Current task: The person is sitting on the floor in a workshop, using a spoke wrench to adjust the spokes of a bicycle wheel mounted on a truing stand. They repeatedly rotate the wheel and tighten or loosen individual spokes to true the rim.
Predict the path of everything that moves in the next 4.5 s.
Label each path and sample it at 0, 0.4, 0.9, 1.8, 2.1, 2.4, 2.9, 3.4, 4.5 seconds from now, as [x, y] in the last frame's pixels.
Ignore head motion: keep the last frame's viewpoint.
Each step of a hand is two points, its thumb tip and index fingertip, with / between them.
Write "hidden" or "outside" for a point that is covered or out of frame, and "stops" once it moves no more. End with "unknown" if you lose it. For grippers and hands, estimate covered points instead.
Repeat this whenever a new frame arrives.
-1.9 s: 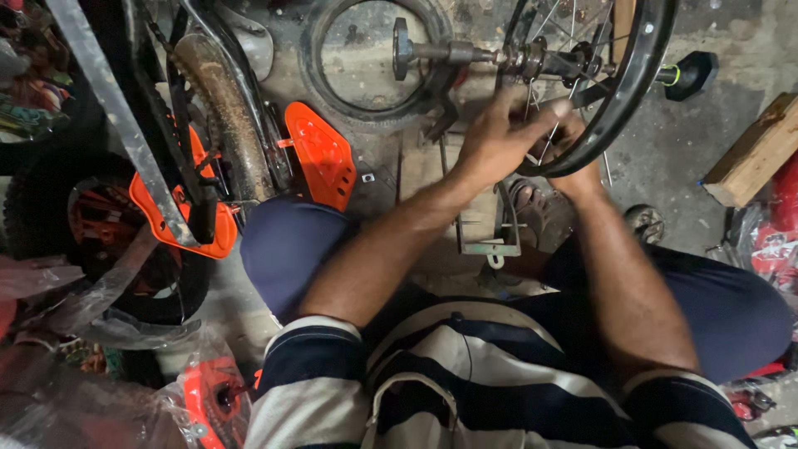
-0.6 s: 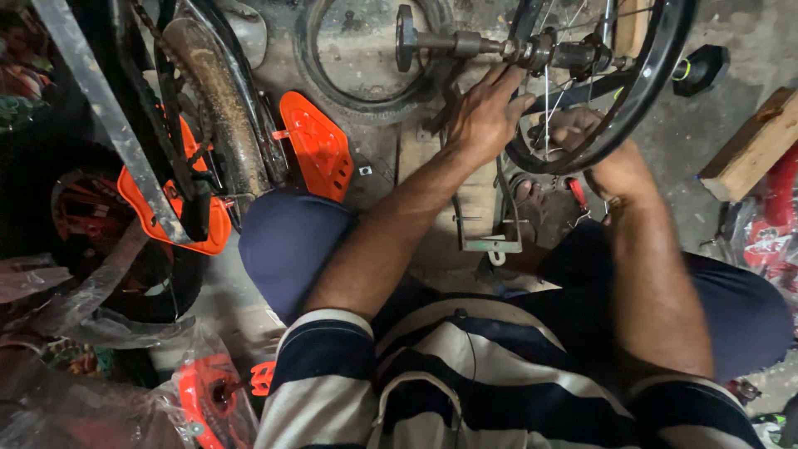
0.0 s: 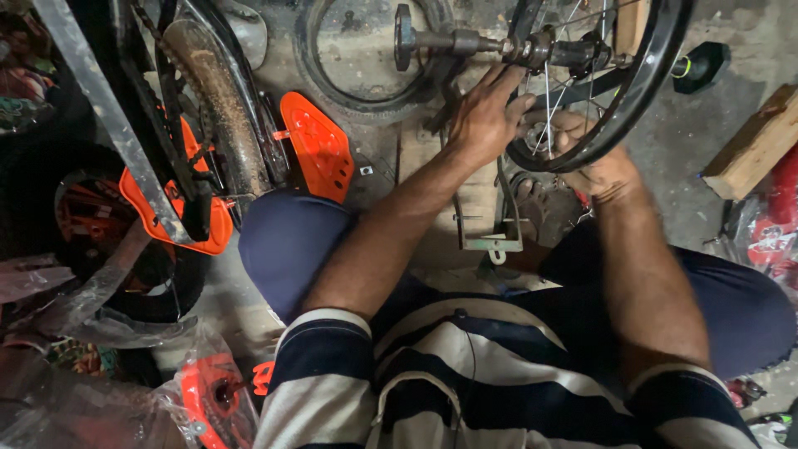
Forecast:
black spoked bicycle wheel: [591, 55] [587, 54] [586, 90] [586, 90] [586, 90] [586, 90] [586, 90] [586, 90] [556, 78]
small round metal spoke wrench: [546, 135] hidden hidden [566, 143] [561, 152] [550, 149] [514, 121] hidden hidden
left hand: [529, 100]/[524, 68] [525, 102]/[526, 59] [440, 195]/[433, 185] [385, 305]/[370, 299] [386, 304]/[370, 299] [387, 305]/[370, 299] [384, 308]/[366, 302] [385, 238]/[378, 224] [485, 151]/[481, 144]
right hand: [556, 132]/[537, 122] [539, 138]/[535, 129] [580, 111]/[576, 110] [574, 124]/[574, 124] [561, 128]/[561, 132] [560, 130]/[553, 130] [507, 120]/[516, 102] [502, 114]/[514, 114] [503, 112]/[511, 116]

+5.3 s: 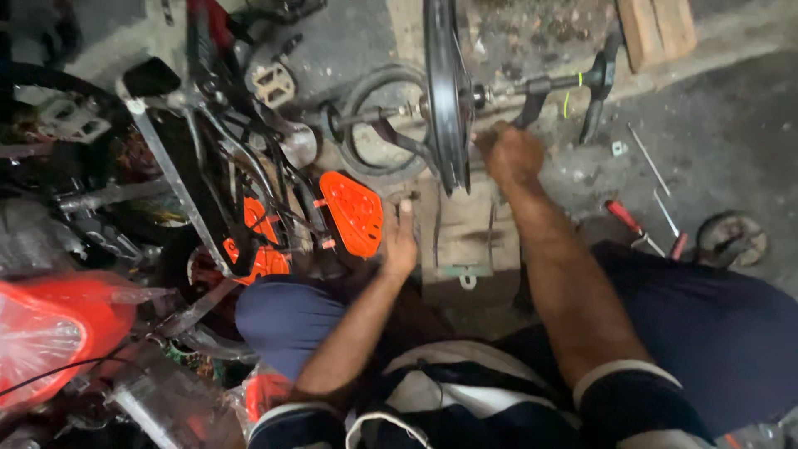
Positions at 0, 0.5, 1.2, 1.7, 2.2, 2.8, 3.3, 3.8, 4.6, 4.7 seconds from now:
left hand: [404, 204]/[408, 197] [415, 213]/[420, 204] [426, 229]/[427, 224] [432, 237]/[430, 228] [431, 237]/[429, 230] [426, 237]/[421, 226] [401, 226]/[399, 219] [406, 225]/[402, 220] [415, 228]/[415, 222] [410, 224]/[409, 219]
right hand: [475, 135]/[490, 140] [467, 138]/[484, 139] outside unknown

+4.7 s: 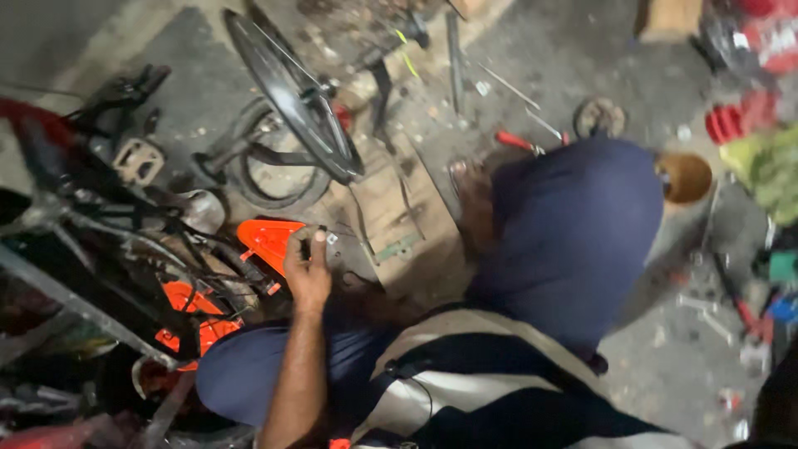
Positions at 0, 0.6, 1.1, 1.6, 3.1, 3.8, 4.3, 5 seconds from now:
black spoked bicycle wheel: [294, 97] [294, 97] [294, 97] [294, 97] [294, 97] [294, 97] [294, 97] [278, 99]
left hand: [319, 236]/[317, 232] [247, 165]/[245, 158] [276, 206]/[282, 189] [293, 213]/[298, 211] [310, 218]/[312, 211] [317, 206]/[311, 197] [326, 189]/[302, 178] [320, 179]/[309, 185]
right hand: [623, 194]/[627, 175] [558, 154]/[564, 128] [351, 140]/[351, 126] [323, 117]/[343, 105] [323, 119]/[339, 108] [326, 121]/[341, 108] stops

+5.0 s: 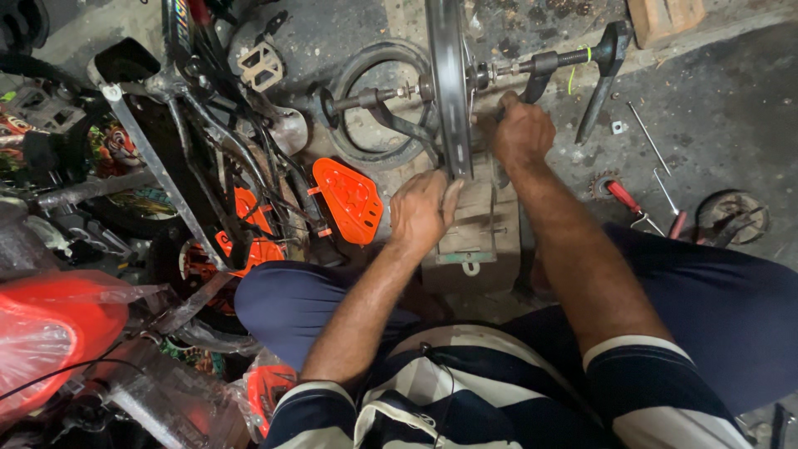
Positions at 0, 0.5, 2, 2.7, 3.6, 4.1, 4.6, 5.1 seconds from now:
left hand: [459, 184]/[444, 184] [458, 184]/[443, 185] [450, 158]/[428, 140] [437, 217]/[425, 201] [448, 195]/[432, 172] [448, 192]/[431, 164] [456, 193]/[437, 165] [458, 187]/[442, 187]

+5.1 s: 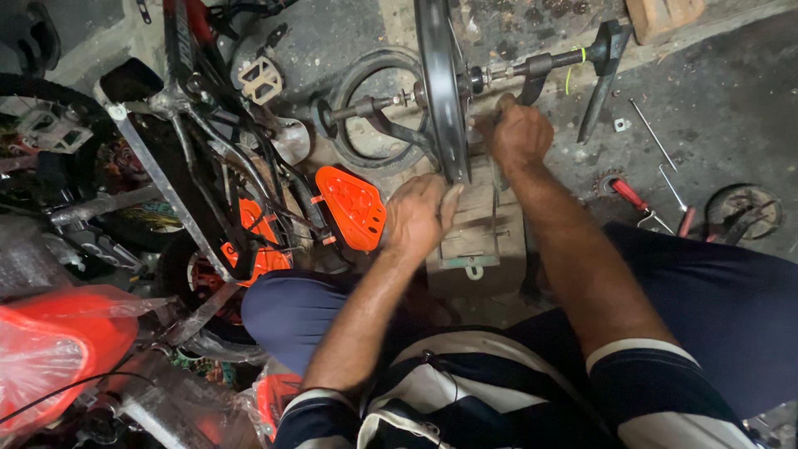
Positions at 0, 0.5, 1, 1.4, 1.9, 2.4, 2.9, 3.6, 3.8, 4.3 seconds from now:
black spoked bicycle wheel: [444, 85] [443, 83] [440, 81] [470, 74] [497, 62] [500, 64] [493, 66] [496, 69] [482, 59] [491, 62]
left hand: [457, 189]/[442, 191] [457, 190]/[441, 191] [448, 184]/[434, 185] [449, 144]/[439, 119] [476, 127]/[463, 106] [464, 126]/[465, 116] [488, 145]/[487, 125] [479, 150]/[483, 137] [469, 154]/[484, 136] [493, 148]/[484, 144]
right hand: [475, 121]/[499, 114] [475, 120]/[498, 113] [481, 115]/[501, 108] [501, 138]/[504, 114] [501, 135]/[502, 126] [505, 141]/[517, 139] [484, 143]/[498, 127] [499, 153]/[514, 146] [511, 150]/[515, 140] [503, 157]/[506, 153]

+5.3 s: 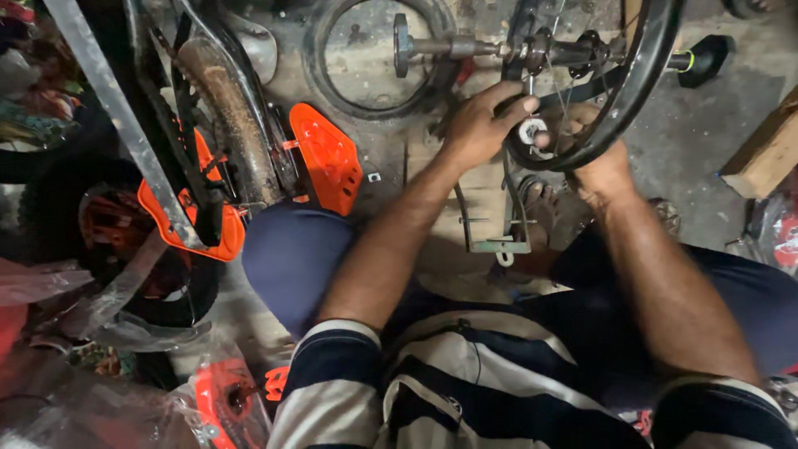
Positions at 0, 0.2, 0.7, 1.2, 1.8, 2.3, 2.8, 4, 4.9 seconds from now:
black spoked bicycle wheel: [589, 55] [592, 54] [596, 49] [598, 48] [601, 45] [600, 54] [575, 72] [529, 45] [515, 50]
small round metal spoke wrench: [532, 130] [553, 136] [544, 149] [546, 150] [549, 146] [552, 143] [548, 153] hidden hidden
left hand: [534, 104]/[522, 89] [532, 105]/[520, 89] [537, 104]/[521, 90] [540, 103]/[525, 88] [536, 105]/[520, 75] [529, 102]/[523, 78] [532, 113]/[526, 78] [561, 112]/[553, 99] [526, 155]/[518, 137]
right hand: [545, 143]/[551, 117] [562, 137]/[563, 118] [550, 136]/[551, 124] [534, 137]/[551, 135] [554, 124]/[564, 109] [557, 144]/[557, 122] [560, 148]/[557, 136] [549, 145]/[557, 135] [536, 98]/[556, 85]

